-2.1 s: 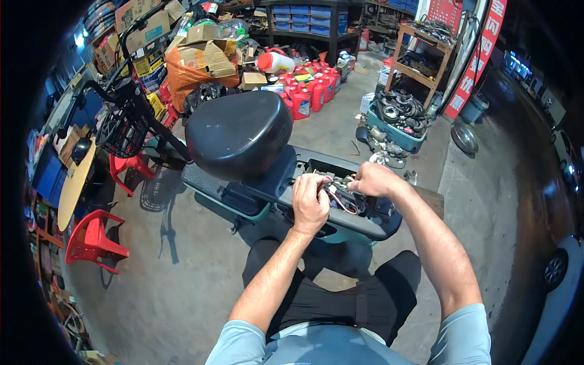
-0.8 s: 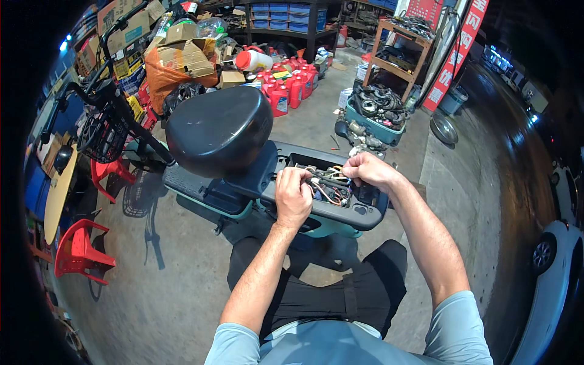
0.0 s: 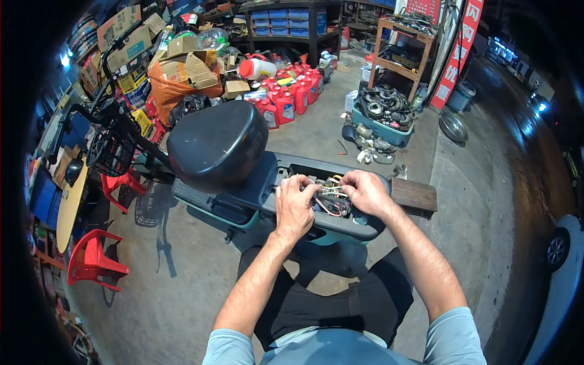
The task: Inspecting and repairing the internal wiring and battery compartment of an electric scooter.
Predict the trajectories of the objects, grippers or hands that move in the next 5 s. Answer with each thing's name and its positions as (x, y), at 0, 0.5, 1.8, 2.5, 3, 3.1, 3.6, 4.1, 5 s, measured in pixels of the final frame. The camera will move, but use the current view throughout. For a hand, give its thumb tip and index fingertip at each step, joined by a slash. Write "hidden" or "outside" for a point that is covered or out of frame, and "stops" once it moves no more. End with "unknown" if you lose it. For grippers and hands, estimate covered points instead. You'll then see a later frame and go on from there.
bundle of multicolored wires: (330, 196) (326, 197) (328, 194) (302, 190) stops
left hand: (307, 199)/(317, 190) (304, 199)/(312, 195) (303, 196)/(307, 183) (206, 147)/(212, 137) (213, 140)/(218, 136) (212, 140)/(219, 137) (204, 140)/(213, 137) (209, 134)/(216, 132) (212, 130)/(217, 131)
right hand: (346, 188)/(345, 185) (343, 192)/(341, 190) (378, 184)/(381, 171) (381, 182)/(386, 171) (379, 175)/(381, 167) (378, 174)/(380, 166) (372, 169)/(375, 161) (373, 165)/(376, 158) (377, 163)/(380, 156)

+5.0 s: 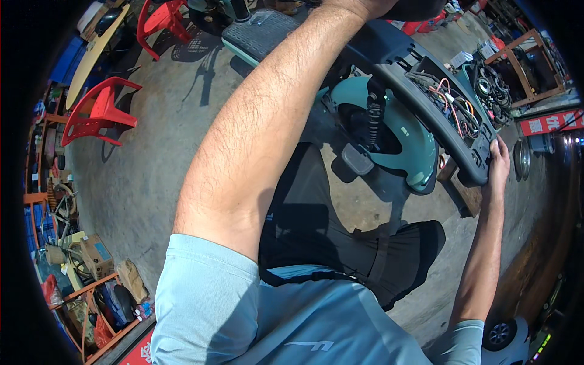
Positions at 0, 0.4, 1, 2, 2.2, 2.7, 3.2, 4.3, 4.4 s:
teal and black electric scooter: (354, 64) (354, 65) (351, 63) (364, 59) (361, 60) (356, 65) (342, 67) (341, 75) (343, 77)
right hand: (494, 139)/(494, 134) (494, 140)/(495, 136) (494, 143)/(494, 138) (492, 152)/(496, 144) (492, 153)/(496, 145) (493, 154)/(497, 145) (493, 154)/(495, 145) (499, 155)/(500, 147) (500, 156)/(500, 149)

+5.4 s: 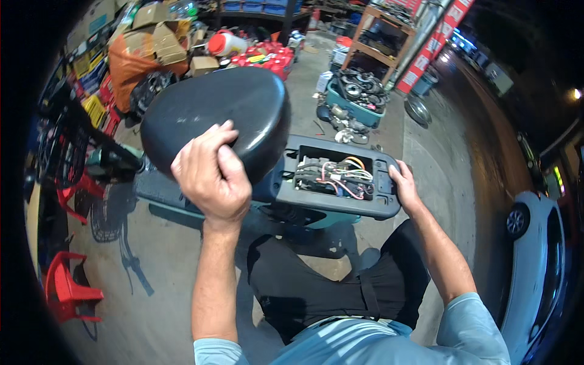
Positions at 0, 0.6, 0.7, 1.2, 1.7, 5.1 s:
teal and black electric scooter: (263, 192) (266, 185) (263, 189) (257, 194) (257, 197) (221, 201)
left hand: (221, 147)/(231, 134) (224, 154)/(227, 142) (196, 161)/(196, 143) unknown
right hand: (390, 167)/(388, 161) (390, 169)/(385, 163) (391, 167)/(387, 161) (394, 163)/(388, 158) (395, 159)/(388, 154) (414, 159)/(402, 162)

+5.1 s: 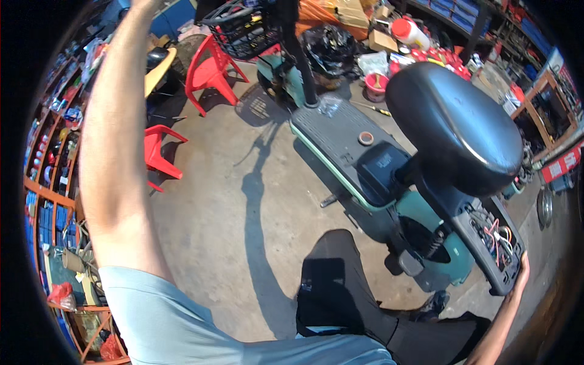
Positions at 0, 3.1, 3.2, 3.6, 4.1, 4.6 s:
teal and black electric scooter: (415, 196) (431, 192) (433, 192) (497, 192) (407, 192) (397, 198)
brown wooden block: (520, 249) (520, 249) (520, 249) (520, 249) (494, 245) (491, 245)
left hand: outside (340, 20)/(336, 1) (392, 45)/(392, 25) (508, 119)/(503, 110) (440, 53)/(420, 44) (420, 75)/(390, 62)
right hand: (527, 251)/(517, 246) (523, 254)/(519, 248) (523, 253)/(519, 248) (526, 247)/(517, 247) (493, 221)/(495, 220) (495, 220)/(496, 221)

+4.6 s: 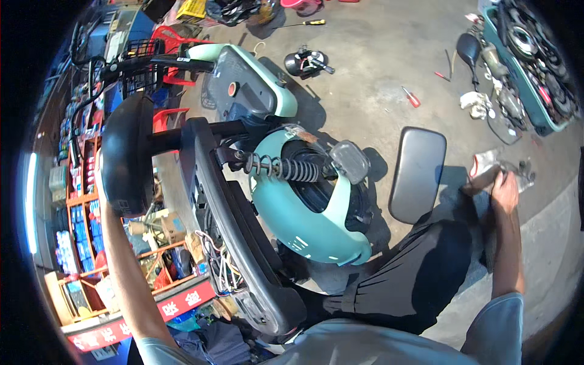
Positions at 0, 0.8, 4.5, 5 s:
right hand: (501, 171)/(506, 173) (502, 173)/(508, 173) (331, 131)/(329, 142) (326, 143)/(324, 151)

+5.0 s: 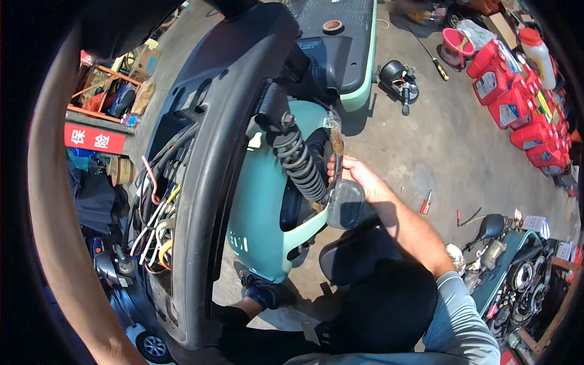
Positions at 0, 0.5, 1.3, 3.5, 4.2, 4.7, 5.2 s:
teal and black electric scooter: hidden (266, 92) (248, 94) hidden (275, 94) (269, 92) (268, 92)
right hand: (339, 156)/(330, 158) (334, 147)/(324, 152) (334, 145)/(327, 150) (340, 189)/(329, 187) (338, 152)/(331, 154) (337, 124)/(333, 130) (335, 125)/(334, 135)

